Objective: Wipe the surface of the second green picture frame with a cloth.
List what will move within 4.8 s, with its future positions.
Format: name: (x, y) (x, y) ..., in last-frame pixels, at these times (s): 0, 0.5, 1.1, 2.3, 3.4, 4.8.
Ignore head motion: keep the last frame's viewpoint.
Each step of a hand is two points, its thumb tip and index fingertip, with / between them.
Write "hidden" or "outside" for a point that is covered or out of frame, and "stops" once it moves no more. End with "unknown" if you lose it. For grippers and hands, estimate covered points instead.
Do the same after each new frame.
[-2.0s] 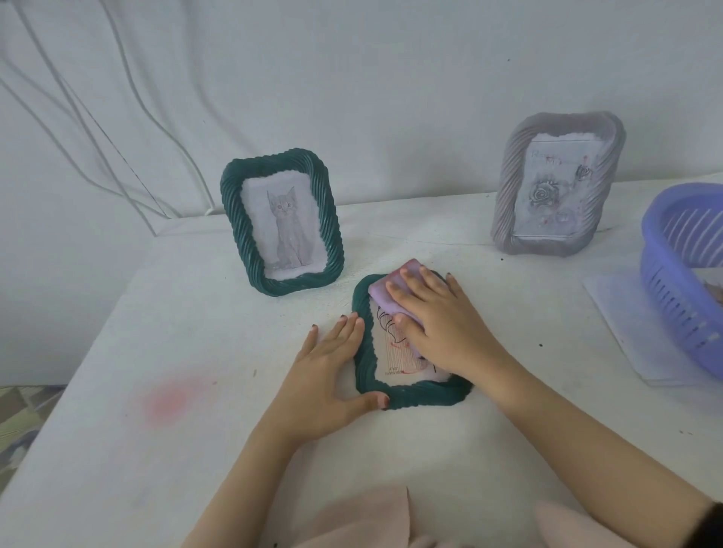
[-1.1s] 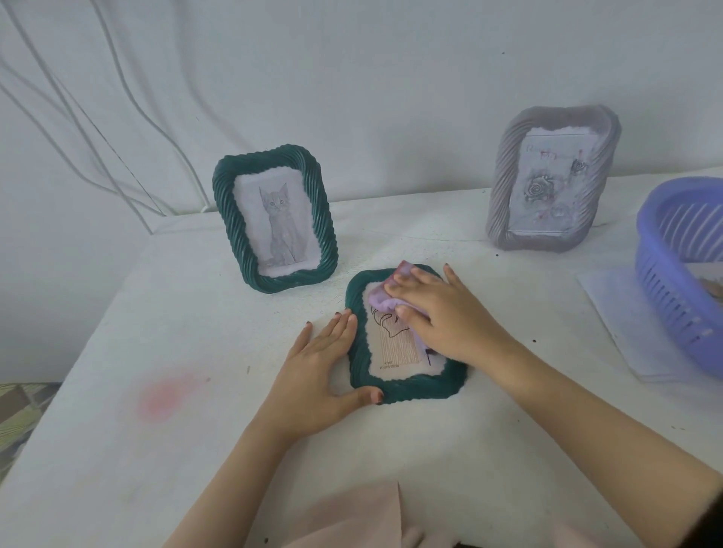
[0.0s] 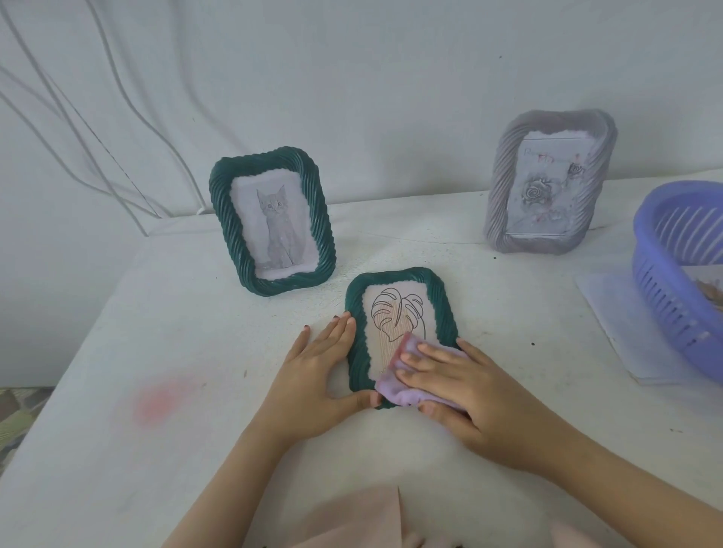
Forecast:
green picture frame with leaf drawing: (402, 337) (401, 334) (400, 334) (404, 325) (414, 201) (410, 202)
purple cloth: (413, 374) (395, 341) (270, 371) (261, 371) stops
left hand: (383, 398)/(350, 309) (368, 322)/(362, 308) (253, 337)/(268, 312) (354, 341)/(360, 292) (364, 219)/(356, 153) (429, 252)/(445, 197)
right hand: (420, 397)/(394, 369) (398, 329)/(376, 320) (443, 331)/(450, 291) (458, 320)/(470, 276) (493, 144)/(459, 126) (549, 212)/(535, 201)

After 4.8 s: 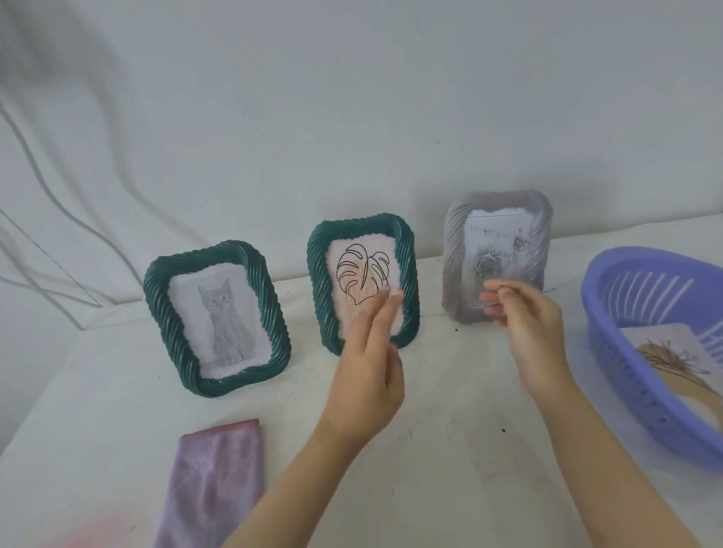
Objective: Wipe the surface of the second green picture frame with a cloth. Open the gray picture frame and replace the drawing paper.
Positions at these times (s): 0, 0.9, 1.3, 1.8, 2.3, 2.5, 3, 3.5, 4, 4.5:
gray picture frame: (497, 255) (496, 284) (478, 341) (416, 417) (395, 422) (398, 439) (400, 455) (400, 464) stops
brown cardboard frame backing: hidden hidden hidden (423, 407) (394, 418) (396, 436) (398, 452) (396, 463) stops
paper with rose drawing: (498, 253) (496, 282) (471, 331) hidden hidden hidden hidden hidden hidden hidden
left hand: (386, 343)/(396, 289) (461, 338)/(459, 278) (421, 409)/(409, 346) (387, 364)/(358, 343) (330, 402)/(321, 359) (336, 409)/(319, 368) (331, 413)/(332, 399) (393, 505)/(337, 380) (390, 520)/(350, 378) (393, 508)/(350, 376)
right hand: (503, 290)/(487, 282) (528, 325)/(543, 278) (533, 372)/(576, 322) (436, 466)/(442, 400) (471, 429)/(467, 388) (467, 441)/(459, 394) (466, 448)/(462, 402) (410, 481)/(423, 373) (412, 484)/(415, 370) (412, 478)/(412, 377)

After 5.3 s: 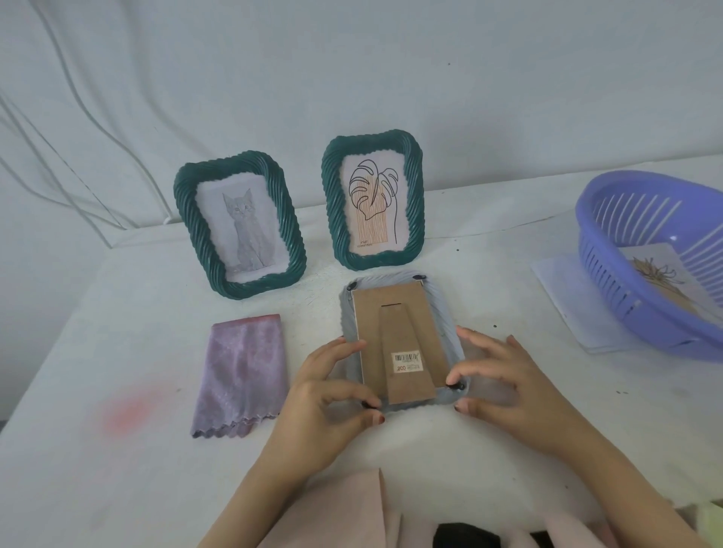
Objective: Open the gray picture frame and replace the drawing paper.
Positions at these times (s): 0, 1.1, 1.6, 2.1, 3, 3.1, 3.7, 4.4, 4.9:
brown cardboard frame backing: (400, 341) (397, 338) (394, 341) (396, 340) (405, 343) (407, 344) (473, 326) (511, 342) (511, 342)
left hand: (385, 413)/(385, 401) (402, 404)/(369, 321) (402, 406)/(366, 318) (402, 409)/(364, 320) (406, 417)/(363, 317) (407, 418)/(365, 319) (383, 380)/(360, 323) (374, 374)/(360, 325) (377, 371)/(365, 323)
right hand: (457, 407)/(444, 379) (430, 343)/(425, 312) (426, 334)/(425, 304) (422, 322)/(416, 300) (432, 329)/(430, 316) (436, 330)/(431, 323) (510, 314)/(506, 303) (458, 335)/(444, 321) (430, 340)/(418, 332)

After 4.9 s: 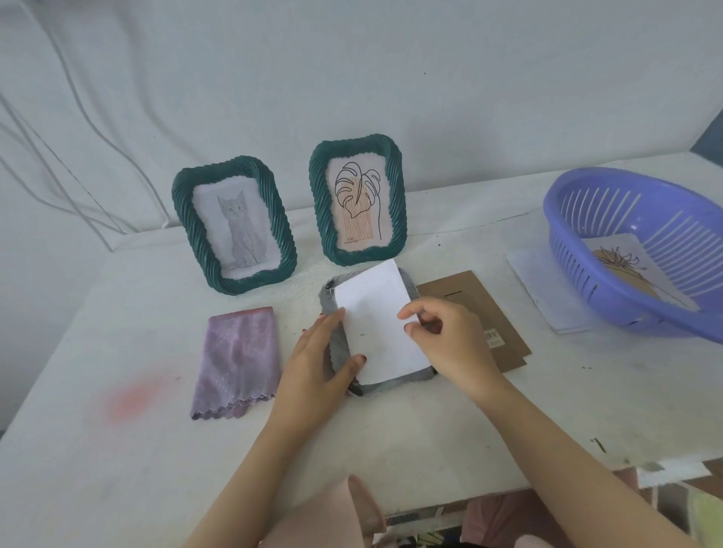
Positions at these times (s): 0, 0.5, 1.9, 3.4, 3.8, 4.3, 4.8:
paper with rose drawing: (381, 322) (427, 285) (569, 300) (556, 297) stops
paper with orange flower drawing: (631, 272) (631, 272) (631, 272) (649, 230) (524, 219) (412, 317) (377, 326)
left hand: (361, 353)/(350, 309) (395, 299)/(399, 273) (551, 307)/(544, 280) (568, 231)/(569, 203) (514, 227)/(491, 202) (380, 294)/(379, 280) (353, 321)/(349, 301)
right hand: (410, 324)/(398, 316) (485, 278)/(473, 269) (602, 277)/(582, 263) (697, 217)/(702, 188) (522, 267)/(533, 237) (437, 305)/(441, 287) (402, 308)/(400, 286)

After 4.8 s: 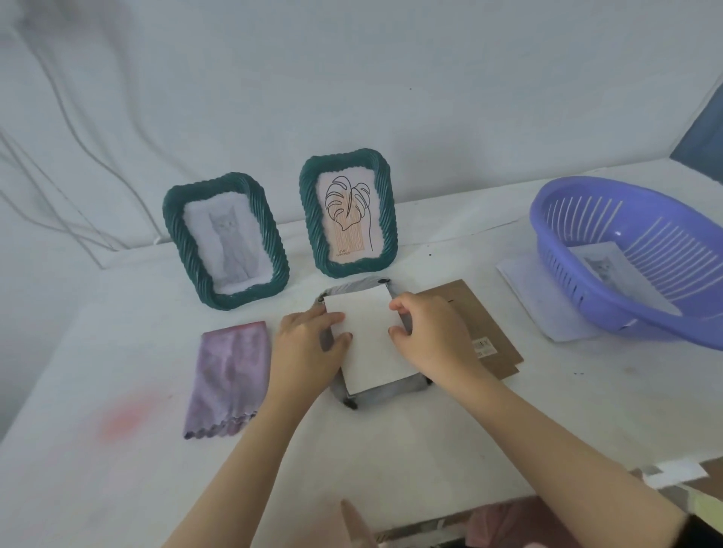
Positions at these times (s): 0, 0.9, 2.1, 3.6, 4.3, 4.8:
gray picture frame: (372, 342) (353, 324) (358, 337) (352, 341) (361, 335) (366, 332)
brown cardboard frame backing: (474, 333) (474, 333) (407, 304) (368, 341) stops
left hand: (346, 333)/(341, 313) (355, 345)/(336, 304) (371, 402)/(335, 309) (355, 385)/(335, 313) (346, 322)/(337, 285) (345, 314)/(339, 286)
right hand: (394, 319)/(391, 297) (414, 309)/(409, 293) (423, 291)/(426, 269) (403, 327)/(395, 304) (382, 300)/(372, 275) (383, 303)/(374, 279)

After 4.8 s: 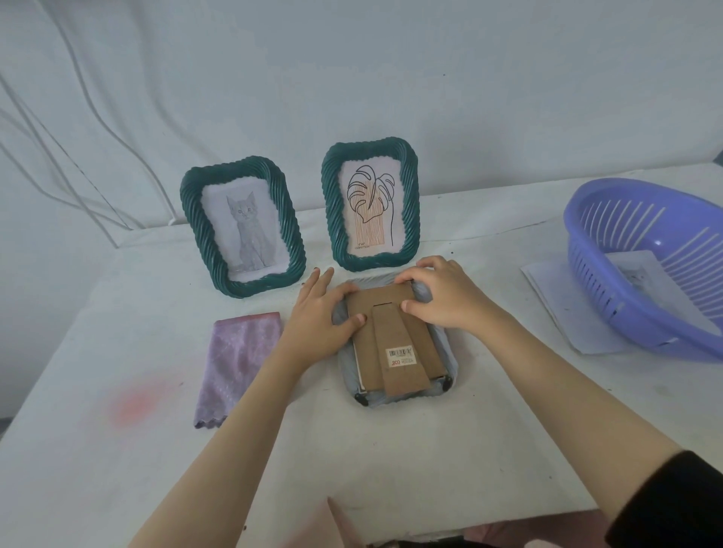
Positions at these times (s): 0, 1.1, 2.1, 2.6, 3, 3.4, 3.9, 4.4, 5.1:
left hand: (362, 311)/(357, 280) (349, 301)/(346, 277) (348, 304)/(351, 285) (367, 396)/(376, 352) (369, 397)/(367, 370) (369, 389)/(364, 369) (365, 383)/(372, 371) (393, 335)/(384, 323) (343, 321)/(343, 301)
right hand: (402, 301)/(394, 276) (408, 291)/(400, 271) (410, 293)/(402, 273) (437, 388)/(418, 348) (433, 386)/(413, 350) (437, 384)/(430, 364) (433, 369)/(424, 359) (478, 298)/(451, 286) (446, 322)/(436, 299)

